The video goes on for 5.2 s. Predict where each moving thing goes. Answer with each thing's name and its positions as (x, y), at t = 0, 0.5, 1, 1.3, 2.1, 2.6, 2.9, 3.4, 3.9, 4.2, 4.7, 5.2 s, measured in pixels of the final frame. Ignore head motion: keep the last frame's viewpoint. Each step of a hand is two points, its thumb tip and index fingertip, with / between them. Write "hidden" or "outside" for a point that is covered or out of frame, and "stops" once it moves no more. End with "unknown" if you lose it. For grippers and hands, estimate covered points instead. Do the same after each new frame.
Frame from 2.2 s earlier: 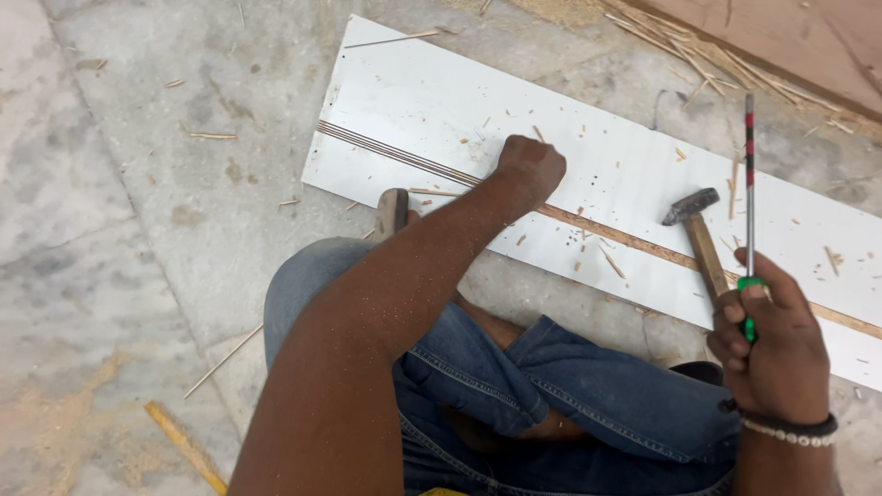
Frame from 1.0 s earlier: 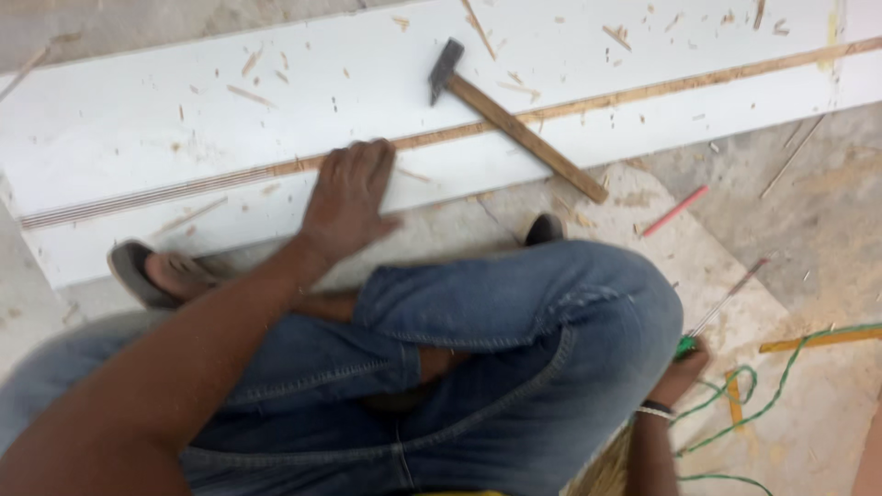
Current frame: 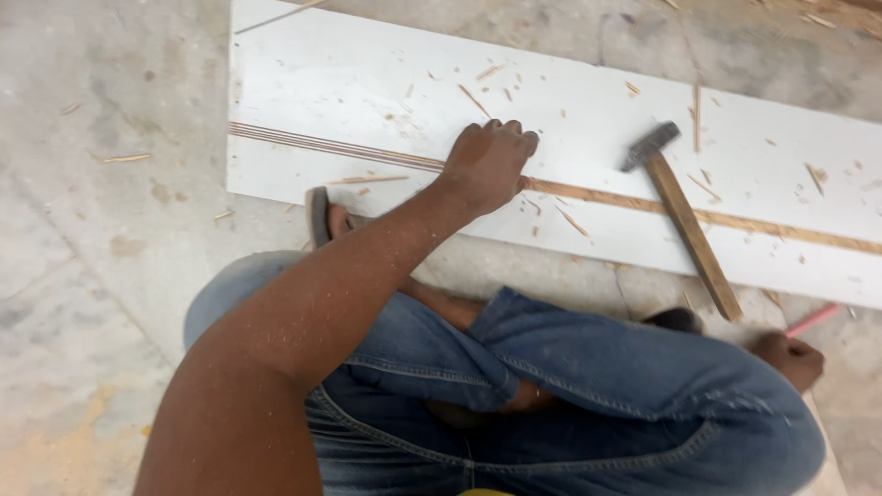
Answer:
green-handled screwdriver: hidden hidden hidden (776, 402) (781, 298) (787, 186) (577, 146) (592, 222) (586, 203) (587, 200) (586, 202) (561, 199)
wooden-handled hammer: (685, 223) (685, 223) (800, 263) (844, 414) (836, 404) (832, 246) (654, 196) (805, 319) (768, 442) (739, 404) (713, 395) (675, 360)
left hand: (520, 185)/(519, 158) (541, 203)/(534, 187) (546, 229)/(555, 193) (533, 244)/(549, 195) (571, 253)/(566, 208) (675, 290)/(679, 192) (593, 134)/(614, 134) (653, 255)/(633, 223) (637, 235)/(628, 209) (642, 230)/(627, 207) (630, 231)/(617, 216) (612, 226)/(604, 206)
right hand: (781, 341)/(777, 345) (712, 291)/(743, 281) (779, 328)/(750, 331) (757, 431)/(744, 432) (771, 397)/(762, 402) (879, 204)/(873, 204) (658, 185)/(649, 183) (855, 266)/(847, 250) outside/(877, 335) (810, 363)/(807, 329) (761, 339)/(765, 314) (691, 306)/(683, 283)

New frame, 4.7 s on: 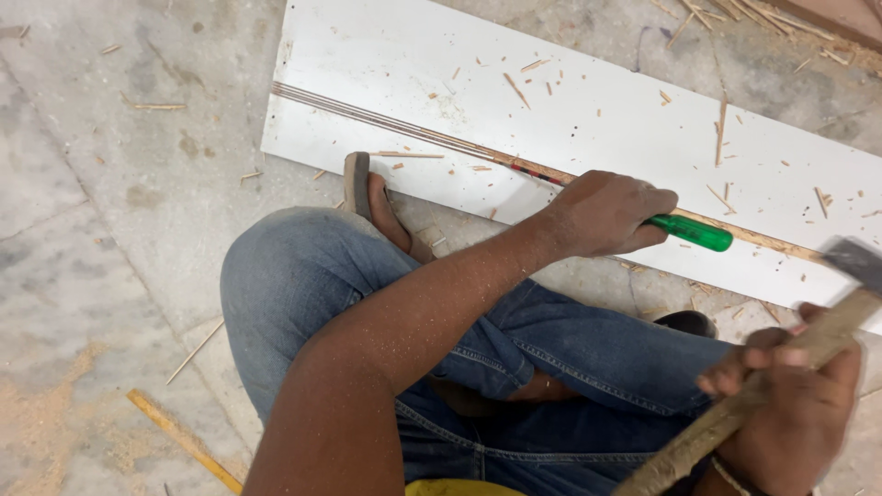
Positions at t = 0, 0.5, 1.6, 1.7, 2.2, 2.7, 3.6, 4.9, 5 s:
green-handled screwdriver: (620, 203) (593, 197) (583, 189) (584, 187) (572, 182) (573, 179) (604, 228) (595, 212) (602, 210)
wooden-handled hammer: (758, 393) (718, 359) (718, 359) (760, 366) (710, 362) (771, 373) (727, 352) (741, 396) (716, 401)
left hand: (663, 235)/(649, 220) (643, 229)/(635, 209) (632, 216)/(632, 195) (632, 215)/(630, 194) (619, 212)/(615, 192) (624, 208)/(617, 192) (650, 277)/(626, 257) (637, 253)/(623, 239) (644, 249)/(632, 235)
right hand: (788, 346)/(790, 324) (720, 311)/(711, 289) (735, 303)/(715, 291) (846, 332)/(844, 304) (735, 297)/(721, 283) (856, 326)/(845, 317) (757, 314)/(746, 295) (770, 356)/(755, 344) (782, 361)/(761, 354)

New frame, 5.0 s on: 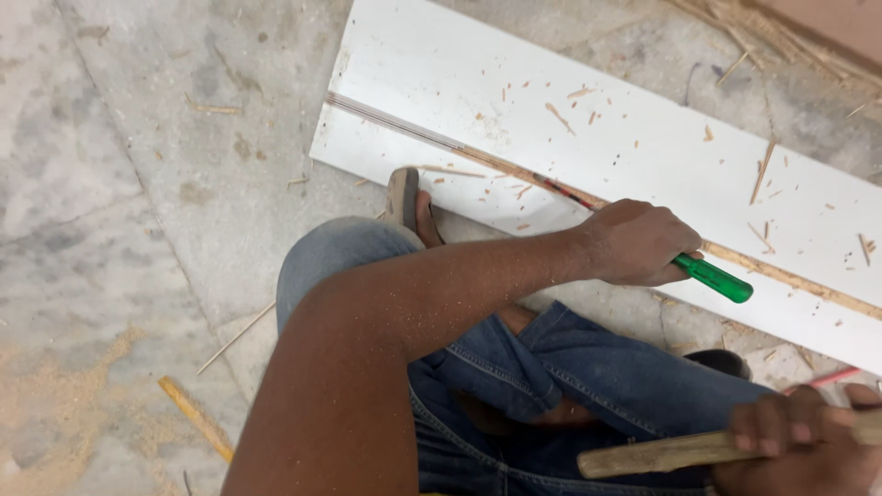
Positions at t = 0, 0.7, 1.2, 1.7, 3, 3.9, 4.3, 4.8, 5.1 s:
wooden-handled hammer: (758, 442) (738, 408) (767, 416) (791, 430) (783, 434) (752, 420) (772, 415) (794, 440) (772, 419)
left hand: (686, 278)/(673, 262) (692, 269)/(683, 251) (689, 266)/(680, 245) (682, 264)/(676, 246) (683, 272)/(669, 255) (669, 238)/(652, 232) (666, 241)/(652, 220) (684, 256)/(646, 242) (680, 256)/(645, 240)
right hand: (834, 405)/(810, 396) (796, 391)/(787, 373) (844, 383)/(836, 357) (842, 384)/(837, 360) (858, 387)/(840, 373) (784, 380)/(771, 360) (814, 364)/(799, 357) (874, 384)/(857, 378) unknown

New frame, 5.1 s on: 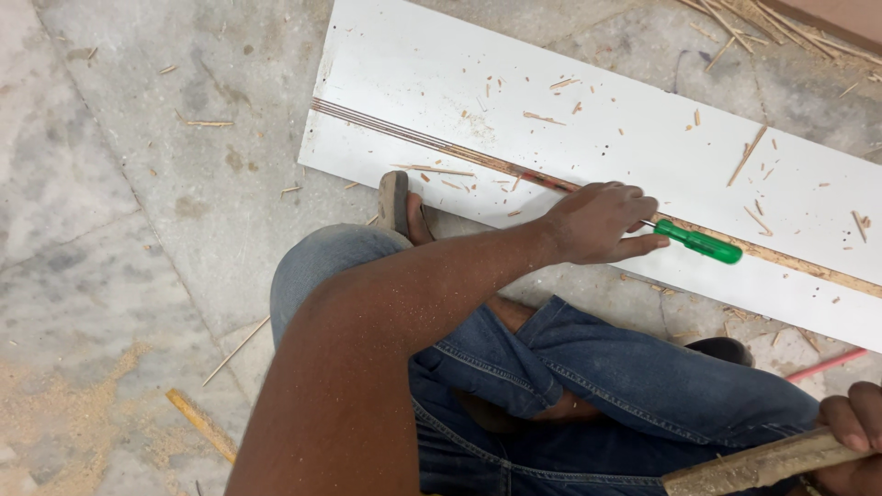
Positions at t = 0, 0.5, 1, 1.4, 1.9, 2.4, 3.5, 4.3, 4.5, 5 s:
green-handled screwdriver: (627, 212) (622, 210) (618, 208) (603, 198) (601, 195) (591, 192) (620, 218) (628, 213) (640, 208) (641, 206)
wooden-handled hammer: (766, 405) (732, 374) (731, 372) (751, 364) (716, 367) (719, 365) (756, 360) (732, 368) (756, 374) (768, 373)
left hand: (666, 247)/(631, 233) (646, 235)/(627, 223) (638, 225)/(623, 220) (625, 213)/(617, 205) (631, 217)/(616, 208) (627, 215)/(610, 205) (661, 252)/(645, 231) (669, 242)/(646, 233) (670, 244)/(650, 231) (671, 230)/(649, 219)

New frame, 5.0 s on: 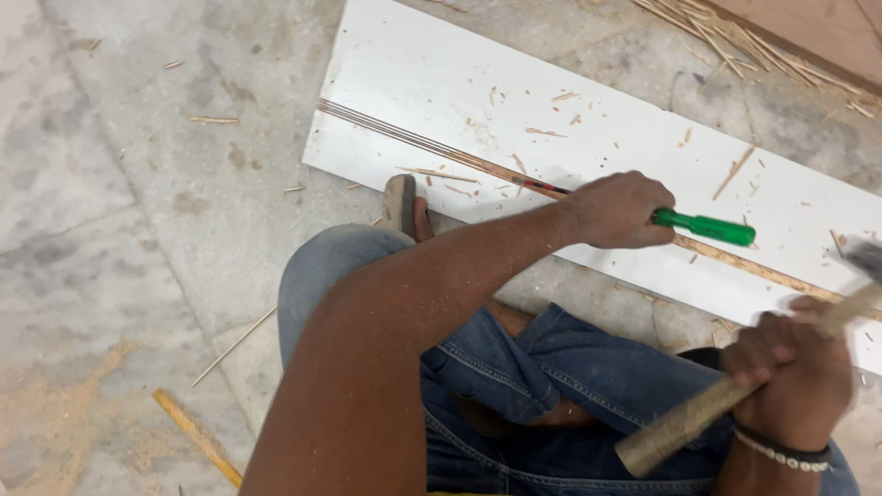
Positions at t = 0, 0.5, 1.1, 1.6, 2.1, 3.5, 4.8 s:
green-handled screwdriver: (634, 209) (647, 148) (646, 125) (638, 182) (637, 189) (619, 207) (625, 185)
wooden-handled hammer: (758, 369) (747, 357) (790, 359) (791, 354) (783, 355) (787, 349) (772, 340)
left hand: (663, 233)/(641, 223) (680, 143)/(675, 141) (679, 128)/(677, 134) (677, 203)/(670, 195) (666, 207)/(663, 197) (651, 227)/(658, 209) (669, 205)/(669, 183)
right hand: (782, 309)/(766, 303) (774, 308)/(760, 298) (835, 292)/(820, 288) (827, 267)/(814, 296) (810, 268)/(796, 283) (816, 287)/(808, 282) (792, 278)/(777, 271)

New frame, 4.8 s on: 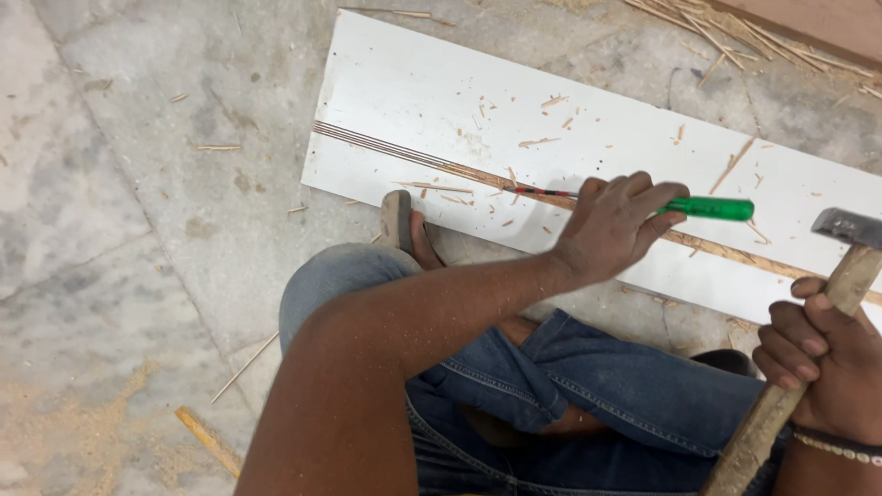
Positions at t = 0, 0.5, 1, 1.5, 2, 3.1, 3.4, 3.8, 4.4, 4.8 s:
green-handled screwdriver: (634, 200) (638, 203) (635, 197) (635, 191) (629, 200) (601, 211) (592, 194) (580, 194) (577, 157) (596, 197)
wooden-handled hammer: (797, 365) (797, 365) (825, 412) (788, 364) (762, 372) (744, 362) (779, 347) (724, 353) (770, 348) (783, 356)
left hand: (680, 221)/(681, 198) (686, 231)/(681, 208) (685, 220)/(677, 199) (686, 213)/(676, 195) (681, 226)/(676, 207) (651, 235)/(644, 218) (646, 223)/(636, 206) (633, 221)/(630, 200) (630, 180)/(610, 169) (649, 217)/(635, 202)
right hand: (819, 299)/(802, 291) (813, 303)/(794, 297) outside (817, 295)/(805, 293) (811, 292)/(794, 288) (753, 297)/(741, 286) (774, 289)/(765, 284) (739, 279)/(730, 280) (794, 272)/(778, 266) (802, 290)/(789, 285)

